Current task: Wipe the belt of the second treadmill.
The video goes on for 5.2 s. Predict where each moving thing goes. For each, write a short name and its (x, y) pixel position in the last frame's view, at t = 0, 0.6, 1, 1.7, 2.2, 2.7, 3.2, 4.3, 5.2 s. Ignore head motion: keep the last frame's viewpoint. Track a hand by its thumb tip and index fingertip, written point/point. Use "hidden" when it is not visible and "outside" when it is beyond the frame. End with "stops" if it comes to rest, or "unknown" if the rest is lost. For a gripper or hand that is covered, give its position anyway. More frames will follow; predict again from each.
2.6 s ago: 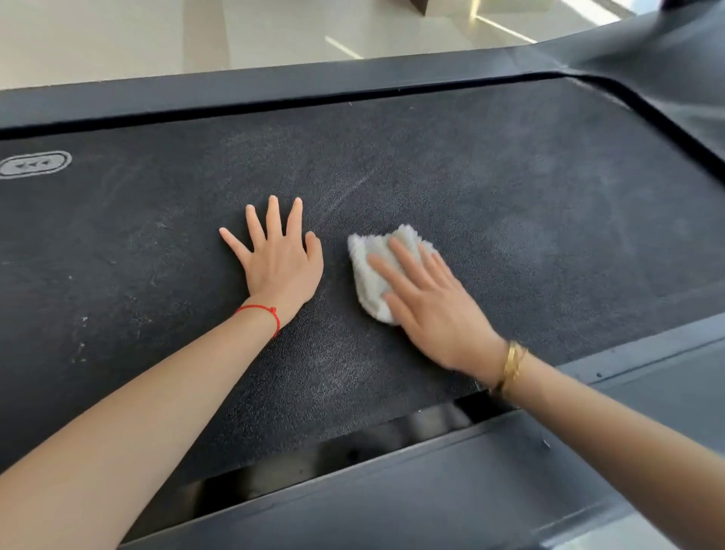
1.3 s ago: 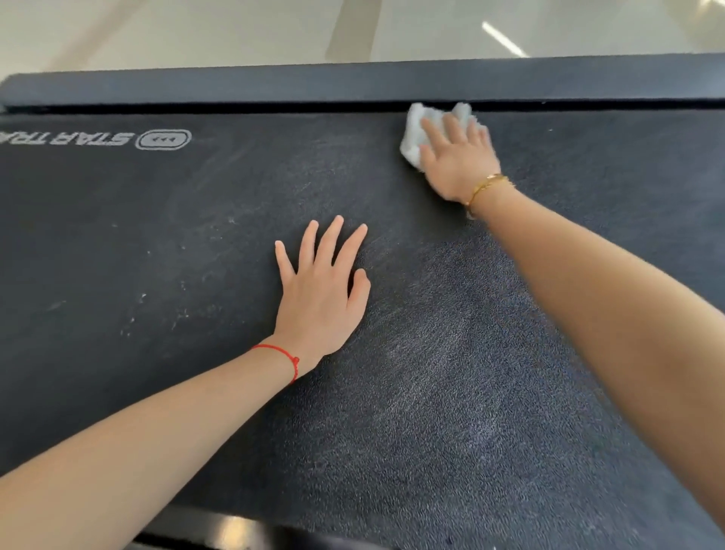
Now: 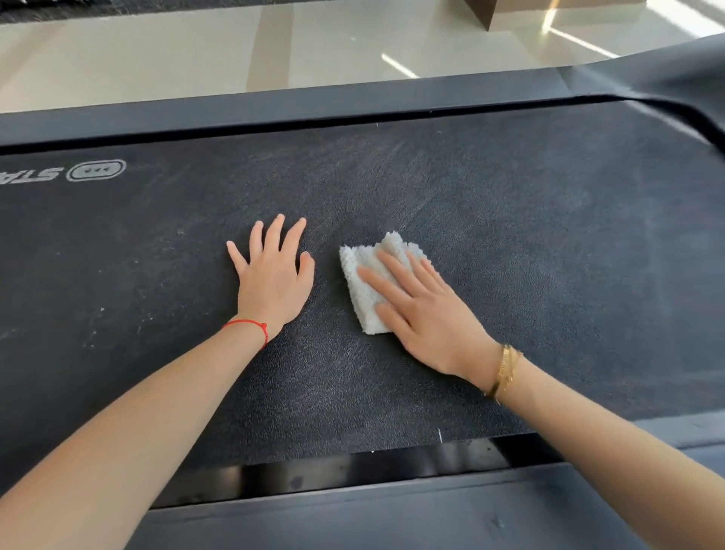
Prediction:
white cleaning cloth: (384, 281) (362, 344) (473, 283) (526, 296) (486, 251) (410, 176) (390, 153) (480, 273) (509, 342)
left hand: (302, 252)/(299, 219) (302, 253)/(299, 220) (303, 252)/(298, 220) (372, 253)/(362, 217) (384, 233)/(373, 202) (384, 234)/(373, 199) (385, 233)/(373, 200) (385, 238)/(374, 206) (413, 245)/(402, 210)
right hand: (381, 303)/(364, 268) (360, 369)/(340, 326) (465, 301)/(458, 263) (516, 315)/(511, 273) (477, 266)/(472, 231) (408, 185)/(399, 161) (380, 162)/(373, 141) (476, 293)/(461, 256) (515, 368)/(496, 322)

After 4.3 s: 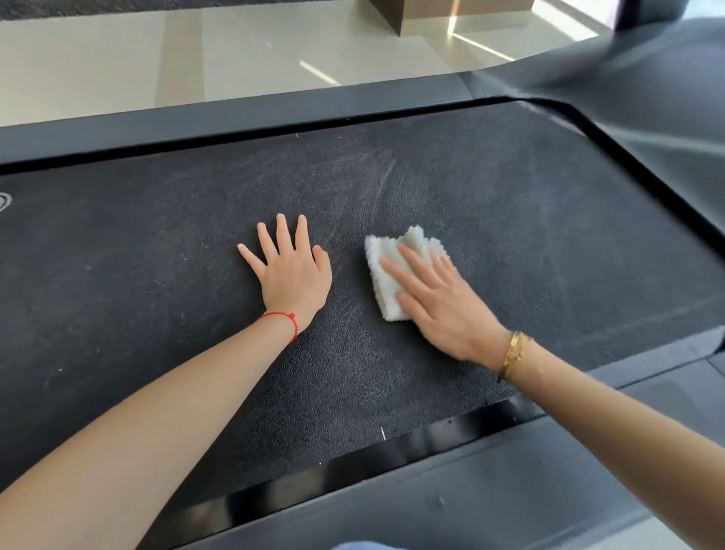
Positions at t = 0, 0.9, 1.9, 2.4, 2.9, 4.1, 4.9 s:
white cleaning cloth: (404, 272) (434, 333) (449, 200) (419, 146) (409, 124) (502, 235) (488, 239)
left hand: (314, 249)/(299, 217) (341, 252)/(327, 219) (397, 246)/(380, 213) stops
right hand: (403, 291)/(386, 258) (442, 356)/(421, 316) (438, 210)/(427, 186) (410, 154)/(402, 137) (402, 129)/(398, 114) (502, 248)/(483, 220) (468, 255)/(456, 222)

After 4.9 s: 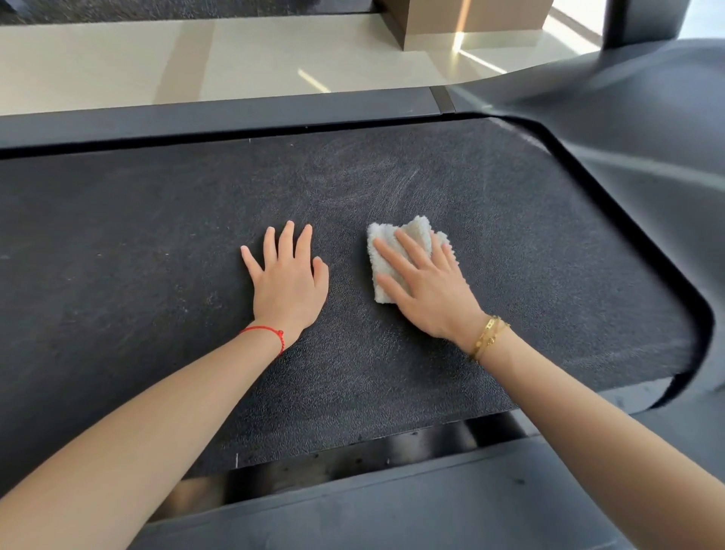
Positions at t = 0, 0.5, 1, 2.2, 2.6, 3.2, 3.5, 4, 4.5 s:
white cleaning cloth: (408, 259) (417, 193) (351, 154) (483, 280) (533, 170) (518, 147) (491, 216) (563, 273) (605, 323)
left hand: (315, 258)/(304, 225) (316, 258)/(305, 225) (316, 256)/(305, 226) (414, 234)/(410, 203) (421, 234)/(411, 201) (421, 233)/(411, 199) (419, 235)/(410, 203) (415, 263)/(408, 227) (403, 302)/(397, 260)
right hand: (382, 274)/(377, 238) (403, 198)/(402, 175) (342, 159)/(338, 140) (481, 298)/(466, 260) (523, 175)/(526, 160) (510, 152)/(511, 140) (487, 229)/(476, 204) (549, 286)/(544, 252) (590, 342)/(591, 299)

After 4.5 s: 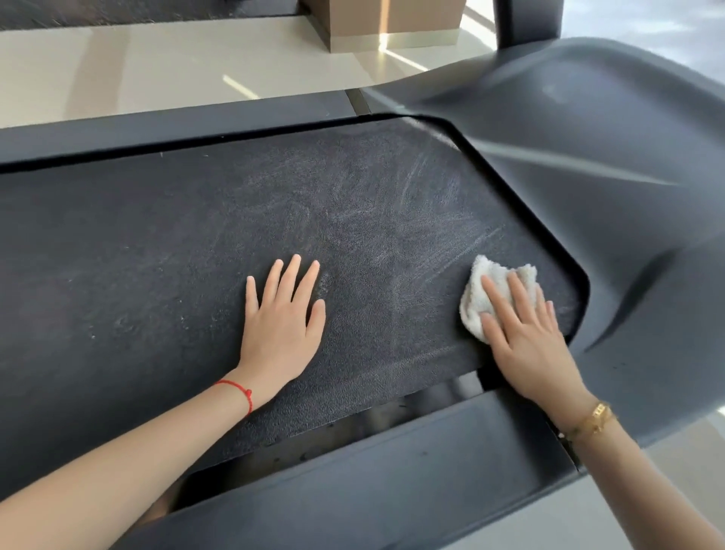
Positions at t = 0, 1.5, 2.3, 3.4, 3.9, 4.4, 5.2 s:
white cleaning cloth: (498, 297) (59, 288) outside (64, 290) outside outside outside
left hand: (318, 299)/(312, 259) outside outside outside outside outside outside
right hand: (487, 316)/(487, 277) (32, 303)/(24, 273) outside (31, 308)/(49, 272) outside outside outside

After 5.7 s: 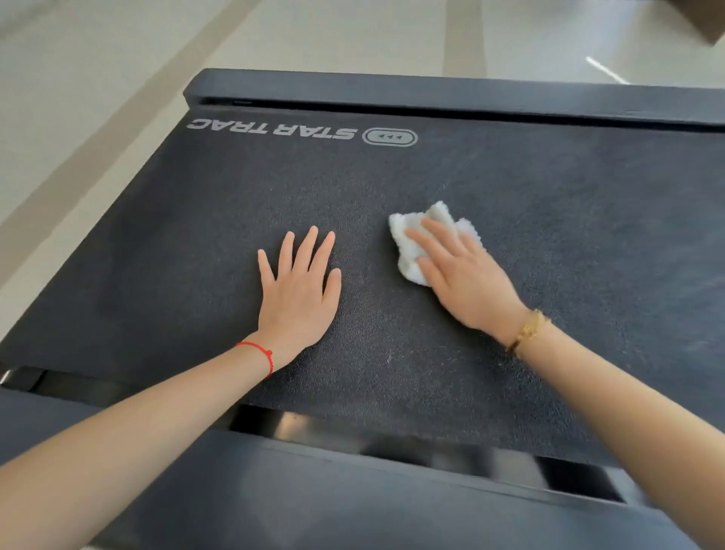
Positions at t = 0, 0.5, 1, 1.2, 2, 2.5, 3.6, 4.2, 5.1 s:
white cleaning cloth: (432, 243) (428, 314) (421, 351) (412, 336) (389, 233) (302, 227) (360, 266) (324, 290) (219, 183)
left hand: (333, 269)/(327, 231) (332, 274)/(327, 235) (322, 293)/(321, 250) (309, 299)/(308, 255) (238, 288)/(235, 249) (237, 287)/(234, 247) (240, 287)/(237, 247) (235, 292)/(223, 252) (145, 261)/(143, 223)
right hand: (427, 262)/(419, 239) (417, 333)/(407, 294) (400, 370)/(399, 322) (404, 358)/(396, 313) (384, 250)/(381, 233) (301, 241)/(290, 216) (354, 286)/(341, 251) (318, 311)/(302, 275) (215, 194)/(209, 172)

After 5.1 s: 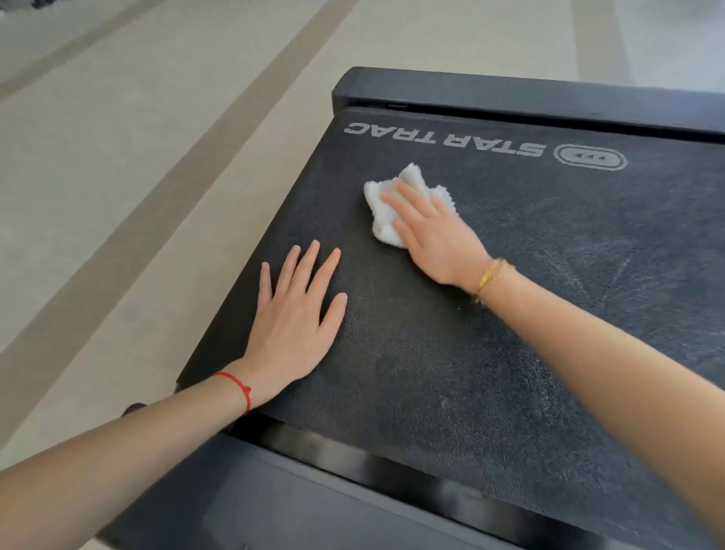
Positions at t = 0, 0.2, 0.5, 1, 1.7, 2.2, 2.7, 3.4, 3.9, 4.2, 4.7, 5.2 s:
white cleaning cloth: (407, 205) (445, 165) (390, 237) (440, 297) (503, 400) (702, 413) outside (614, 235) (604, 276) (674, 334) outside (466, 328)
left hand: (338, 292)/(332, 246) (339, 292)/(332, 246) (339, 294)/(332, 248) (342, 299)/(346, 254) (439, 339)/(451, 291) (440, 345)/(451, 297) (442, 346)/(451, 298) (442, 346)/(451, 298) (445, 350)/(449, 300) (440, 347)/(449, 300) (431, 347)/(437, 299) (349, 333)/(350, 286)
right hand: (403, 218)/(393, 191) (430, 170)/(431, 151) (380, 252)/(371, 223) (423, 315)/(420, 279) (490, 426)/(483, 372) (669, 428)/(675, 378) outside (591, 243)/(593, 218) (596, 297)/(588, 264) (655, 355)/(648, 313) (719, 388)/(713, 343) (468, 353)/(452, 314)

